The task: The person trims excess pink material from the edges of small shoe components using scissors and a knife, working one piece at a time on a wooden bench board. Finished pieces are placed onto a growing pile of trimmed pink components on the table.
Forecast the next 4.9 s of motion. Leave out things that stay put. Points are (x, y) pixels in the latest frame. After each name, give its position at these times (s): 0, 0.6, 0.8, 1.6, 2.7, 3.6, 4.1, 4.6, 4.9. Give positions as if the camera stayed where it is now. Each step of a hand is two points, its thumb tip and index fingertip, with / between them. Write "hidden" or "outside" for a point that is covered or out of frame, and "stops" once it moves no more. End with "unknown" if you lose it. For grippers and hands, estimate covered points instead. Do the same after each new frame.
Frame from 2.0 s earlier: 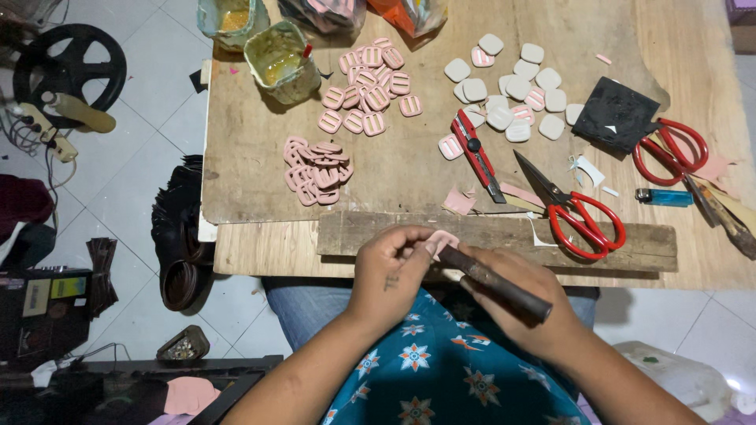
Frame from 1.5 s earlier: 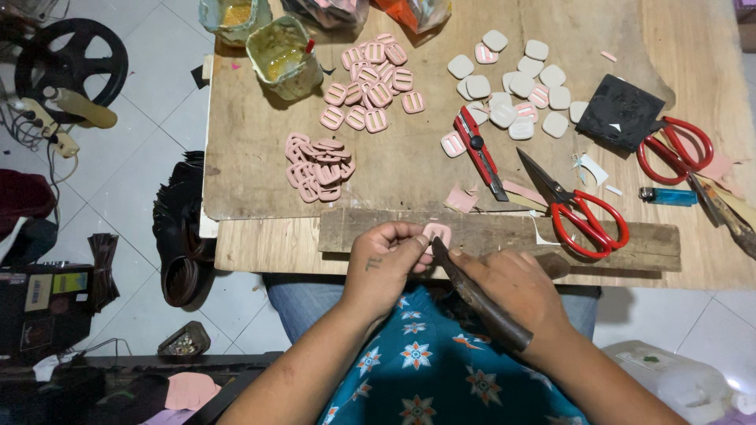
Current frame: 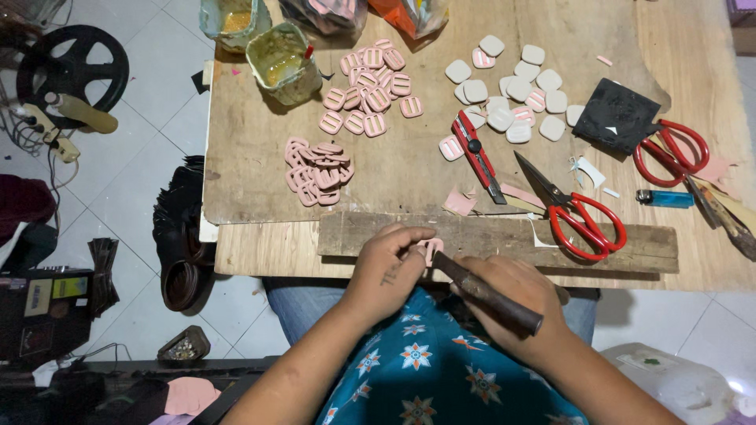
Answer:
cobbler's hammer with wooden handle: (487, 293) (476, 288) (477, 281) (444, 234) (442, 246) (404, 225) (441, 259) (465, 262) (451, 240)
pink slotted buckle piece: (431, 249) (430, 260) (419, 242) (417, 237) (421, 242) (418, 241) (416, 240) (406, 230) (408, 228)
left hand: (420, 251)/(432, 235) (430, 264)/(440, 258) (416, 250)/(419, 236) (418, 257)/(409, 228) (423, 261)/(416, 236) (418, 266)/(415, 262) (419, 267)/(417, 252) (396, 232)/(394, 223) (397, 229)/(396, 219)
right hand: (458, 292)/(462, 266) (459, 300)/(453, 269) (449, 300)/(460, 287) (455, 274)/(441, 234) (463, 282)/(449, 242) (441, 264)/(429, 227) (459, 266)/(440, 226) (460, 258)/(454, 219) (459, 259)/(456, 221)

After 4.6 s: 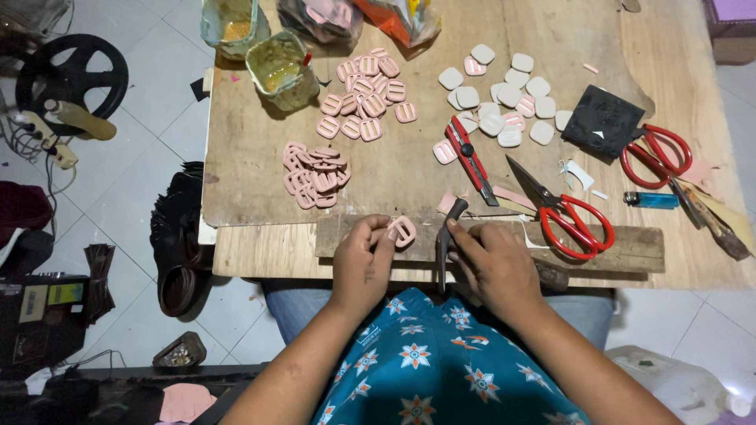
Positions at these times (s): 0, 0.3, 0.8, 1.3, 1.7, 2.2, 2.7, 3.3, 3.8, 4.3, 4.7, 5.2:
cobbler's hammer with wooden handle: (455, 250) (455, 248) (473, 249) stops
red-handled scissors: (558, 209) (558, 209) (558, 209) (558, 209) (558, 209) (558, 209) (550, 208) (558, 211) (488, 274) (482, 273) (479, 275) (486, 277)
pink slotted buckle piece: (402, 231) (403, 228) (354, 192) (343, 184) (334, 177) (323, 168) stops
pink slotted buckle piece: (371, 130) (371, 130) (371, 130) (371, 130) (376, 145) (383, 163) (385, 210) (403, 197) (419, 202) (417, 208) (414, 210) (405, 196)
left hand: (392, 233)/(391, 226) (394, 231)/(392, 221) (351, 202)/(351, 192) (330, 175)/(326, 159) (380, 139)/(377, 127) (387, 168)/(387, 144) (381, 213)/(378, 197) (392, 199)/(391, 188) (407, 201)/(408, 191) (404, 205)/(412, 195) (402, 207)/(410, 198) (400, 205)/(401, 188)
right hand: (455, 259)/(448, 221) (454, 261)/(450, 223) (459, 264)/(448, 226) (458, 265)/(448, 227) (451, 263)/(443, 225) (455, 263)/(441, 227) (553, 224)/(570, 212) (558, 251)/(575, 216) (489, 298)/(476, 292) (482, 296)/(474, 295) (477, 298)/(478, 298) (484, 305)/(482, 299)

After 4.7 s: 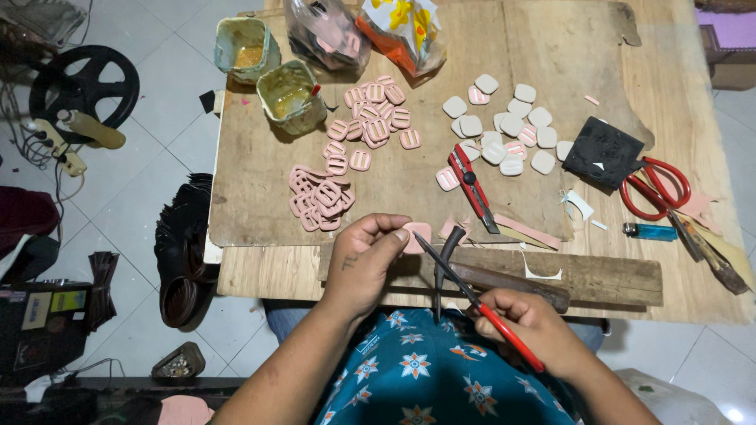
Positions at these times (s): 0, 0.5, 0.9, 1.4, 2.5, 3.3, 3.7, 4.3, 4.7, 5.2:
pink slotted buckle piece: (416, 237) (407, 223) (419, 228) (417, 236) (408, 226) (419, 236) (421, 242) (421, 241) (414, 226) (421, 236)
left hand: (405, 234)/(412, 225) (402, 231)/(404, 214) (404, 228)/(410, 227) (400, 224)/(412, 237) (398, 230)/(398, 229) (406, 234)/(413, 240) (408, 235)/(416, 245) (408, 236)/(415, 243) (409, 233)/(409, 221) (403, 228)/(408, 234)

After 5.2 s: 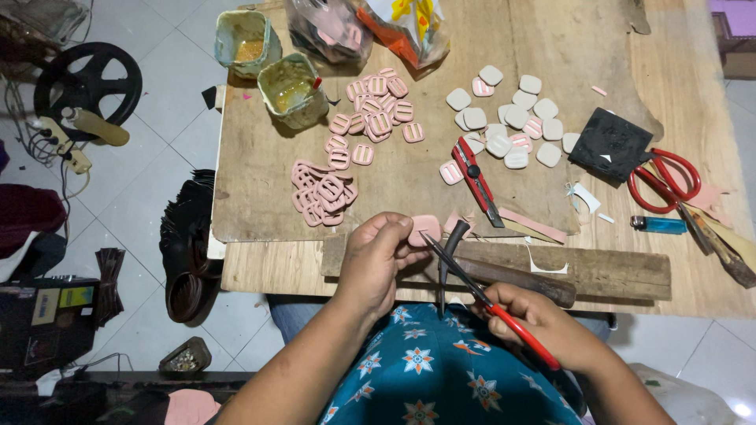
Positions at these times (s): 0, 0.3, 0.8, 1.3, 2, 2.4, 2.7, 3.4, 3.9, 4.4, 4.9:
cobbler's hammer with wooden handle: (477, 270) (477, 270) (477, 270) (477, 270) (477, 270) (471, 270) (471, 267) (473, 314) (479, 317) (480, 319) (516, 273)
red-handled scissors: (488, 302) (487, 304) (481, 304) (560, 226) (544, 232) (554, 235) stops
pink slotted buckle piece: (424, 230) (422, 233) (419, 237) (399, 230) (401, 231) (404, 227) (409, 230) (436, 246) (442, 260) (432, 252) (456, 263)
left hand: (406, 222)/(411, 228) (404, 224)/(416, 235) (404, 227)/(415, 240) (396, 233)/(399, 222) (395, 235)/(400, 219) (395, 233)/(396, 224) (396, 233)/(401, 225) (430, 259)/(432, 253) (434, 267)/(436, 265) (421, 257)/(422, 255) (447, 275)/(452, 256)
right hand: (488, 324)/(481, 317) (487, 324)/(479, 320) (478, 327)/(492, 330) (562, 253)/(587, 243) (548, 250)/(562, 236) (482, 294)/(487, 259) (486, 294)/(497, 264) (462, 313)/(459, 286) (463, 315)/(459, 292) (461, 312)/(463, 290) (479, 279)/(472, 256)

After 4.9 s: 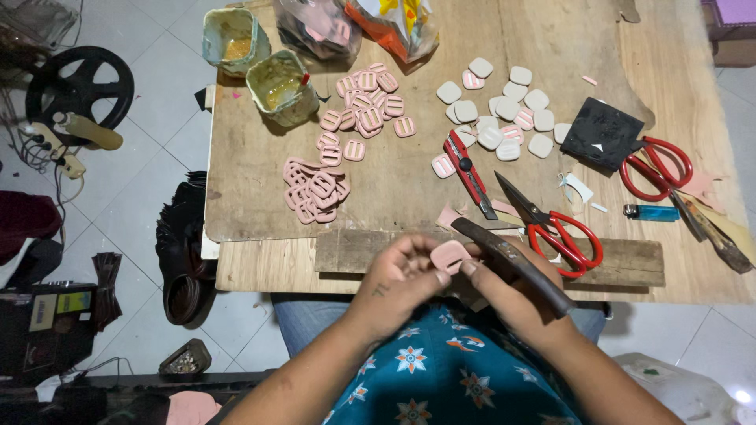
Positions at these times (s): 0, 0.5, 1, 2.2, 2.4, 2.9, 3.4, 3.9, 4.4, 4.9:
cobbler's hammer with wooden handle: (510, 264) (500, 278) (480, 316) (497, 252) (482, 255) (470, 265) (484, 267) (485, 269) (468, 262) (475, 270)
pink slotted buckle piece: (450, 256) (438, 255) (439, 256) (425, 255) stops
left hand: (441, 268)/(446, 249) (426, 258)/(431, 250) (430, 267)/(435, 260) (419, 273)/(419, 258) (420, 273)/(421, 263) (416, 274)/(416, 265) (430, 277)/(418, 262) (416, 274)/(428, 259) (420, 279)/(430, 265) (414, 268)/(423, 239)
right hand: (474, 271)/(467, 249) (467, 281)/(468, 263) (458, 316)/(458, 292) (480, 272)/(486, 261) (466, 274)/(467, 259) (460, 283)/(452, 251) (470, 281)/(468, 254) (474, 282)/(471, 254) (458, 279)/(449, 243) (467, 286)/(461, 256)

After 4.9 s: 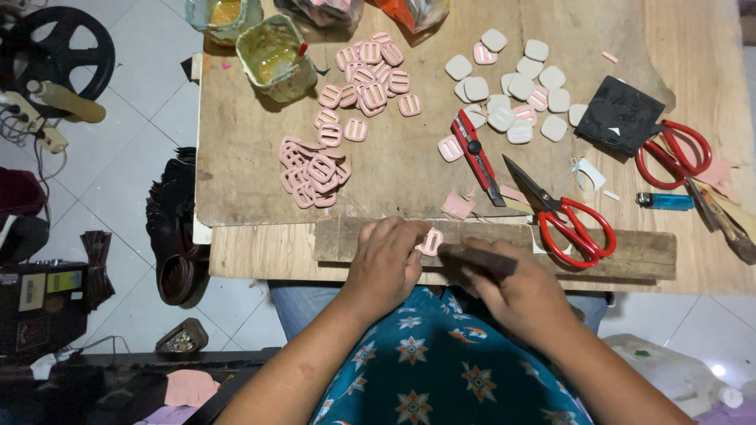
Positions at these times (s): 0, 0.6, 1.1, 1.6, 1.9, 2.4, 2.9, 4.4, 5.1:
cobbler's hammer with wooden handle: (478, 257) (538, 288) (488, 309) (485, 306) (479, 308) (482, 307) (489, 304) (472, 307) (509, 247)
pink slotted buckle piece: (430, 242) (428, 227) (434, 238) (438, 243) (436, 237) (448, 253) (432, 250) (445, 265) (428, 240)
left hand: (416, 255)/(426, 226) (420, 233)/(429, 212) (429, 236)/(430, 223) (437, 245)/(441, 236) (425, 241)/(434, 224) (434, 257)/(450, 244) (432, 255)/(438, 243) (436, 264)/(447, 249) (416, 262)/(419, 246)
right hand: (470, 275)/(465, 243) (496, 289)/(499, 272) (475, 308)/(469, 270) (472, 311)/(463, 283) (464, 312)/(460, 272) (460, 321)/(459, 288) (457, 305)/(459, 288) (450, 324)/(453, 286) (485, 271)/(491, 256)

